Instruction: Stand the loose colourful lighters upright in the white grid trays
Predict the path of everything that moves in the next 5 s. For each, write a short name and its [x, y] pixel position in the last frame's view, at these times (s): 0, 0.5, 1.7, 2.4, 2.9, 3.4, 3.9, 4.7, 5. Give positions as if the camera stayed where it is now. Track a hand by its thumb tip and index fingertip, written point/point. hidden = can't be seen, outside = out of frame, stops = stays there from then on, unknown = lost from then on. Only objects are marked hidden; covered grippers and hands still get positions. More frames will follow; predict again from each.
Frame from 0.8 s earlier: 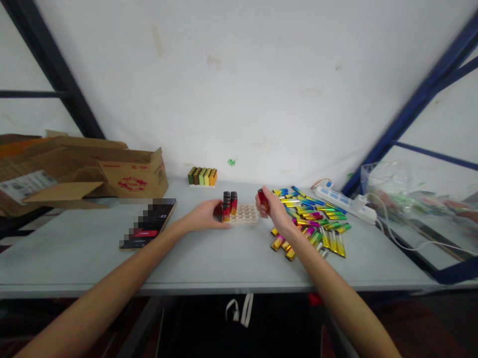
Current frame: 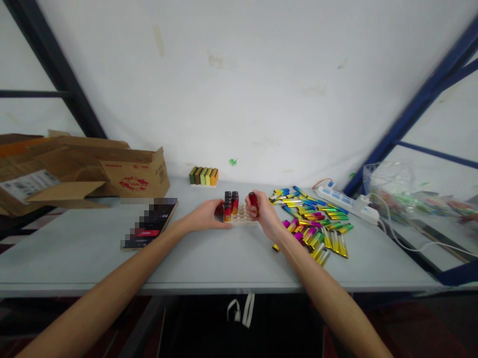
red and gold lighter: [252, 201] [251, 203] [236, 209] stops
red and gold lighter: hidden hidden hidden hidden hidden [316, 216] [315, 214] [275, 192] [255, 203]
right hand: [251, 193]/[251, 206] [250, 194]/[250, 207] [238, 204]/[241, 205] [271, 207]/[269, 207] [324, 217]/[320, 216] [320, 217]/[317, 217] [320, 219]/[319, 219] [283, 180]/[283, 166] [249, 195]/[247, 184]

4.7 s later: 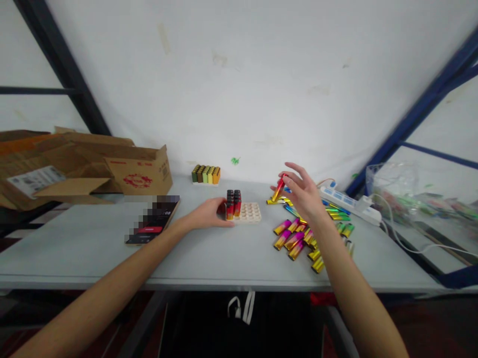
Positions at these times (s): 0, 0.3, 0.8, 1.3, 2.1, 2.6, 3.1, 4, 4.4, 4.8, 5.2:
red and gold lighter: [277, 191] [256, 202] [252, 200] [249, 207] [243, 209] [238, 212] stops
right hand: [286, 179]/[286, 166] [252, 194]/[250, 183] [252, 189]/[247, 193] [247, 199]/[250, 212] [241, 204]/[244, 205] [238, 208]/[245, 213] [237, 209]/[244, 212] [283, 216]/[283, 220] [312, 258]/[310, 234] [312, 246]/[311, 227] [319, 235]/[312, 224]

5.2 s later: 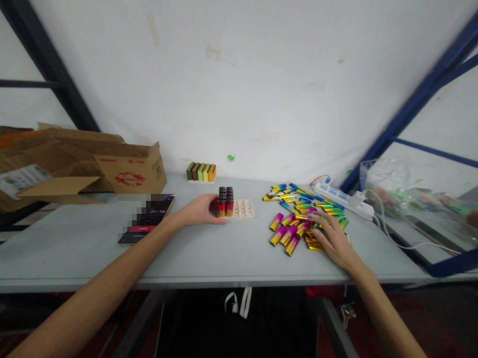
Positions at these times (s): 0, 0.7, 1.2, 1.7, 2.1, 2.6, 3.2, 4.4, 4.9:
green and gold lighter: hidden [322, 221] [322, 221] [320, 214] [298, 194] [256, 181] [252, 190] [237, 197] [233, 199]
right hand: [314, 230]/[307, 219] [336, 244]/[336, 240] [326, 224]/[330, 228] [317, 211]/[324, 219] [298, 193]/[295, 187] [249, 172]/[253, 188] [241, 185]/[248, 199] [234, 197]/[234, 197] [235, 206]/[232, 200]

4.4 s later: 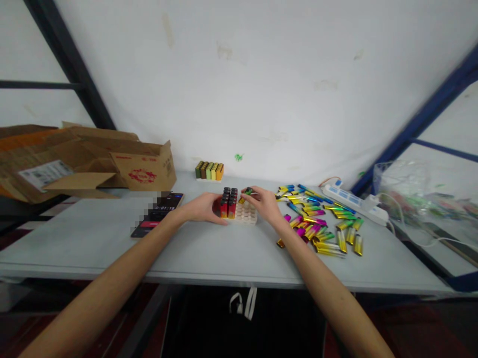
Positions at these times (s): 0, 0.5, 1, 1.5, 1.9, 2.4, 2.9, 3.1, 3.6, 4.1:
green and gold lighter: hidden hidden [329, 236] [329, 236] [331, 235] [314, 212] [276, 190] [268, 191] [262, 200] [247, 200]
right hand: [242, 196]/[241, 196] [243, 205]/[239, 199] [319, 206]/[315, 205] [334, 233]/[326, 232] [331, 240]/[326, 235] [317, 211]/[316, 208] [271, 188]/[272, 191] [260, 186]/[265, 202] [254, 196]/[260, 209] [246, 196]/[247, 198]

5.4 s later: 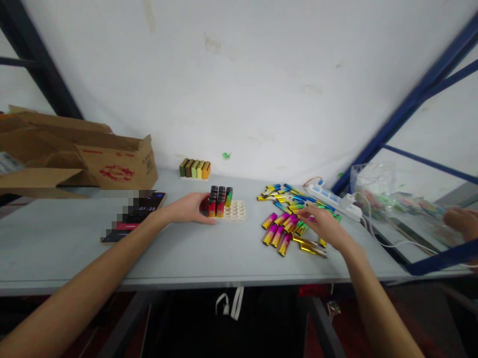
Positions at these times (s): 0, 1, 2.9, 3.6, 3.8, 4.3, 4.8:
green and gold lighter: [302, 228] [268, 205] [247, 197] [230, 203] stops
right hand: [301, 216]/[296, 217] [269, 203]/[269, 193] [241, 197]/[240, 198] [231, 201]/[232, 202] [229, 199]/[232, 198] [257, 205]/[258, 205] [305, 223]/[296, 218]

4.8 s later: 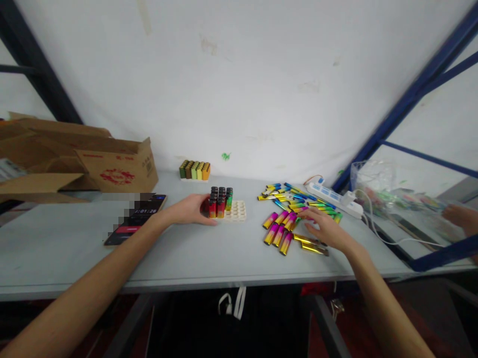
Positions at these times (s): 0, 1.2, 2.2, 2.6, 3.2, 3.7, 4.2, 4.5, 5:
green and gold lighter: [297, 222] [283, 207] [247, 198] [243, 198] [231, 205] stops
right hand: [306, 222]/[297, 217] [286, 200]/[284, 198] [244, 188]/[245, 204] [242, 189]/[235, 195] [232, 203]/[230, 199] [233, 210]/[234, 210] [302, 202]/[297, 201] [301, 204]/[295, 205] [300, 209]/[299, 206]

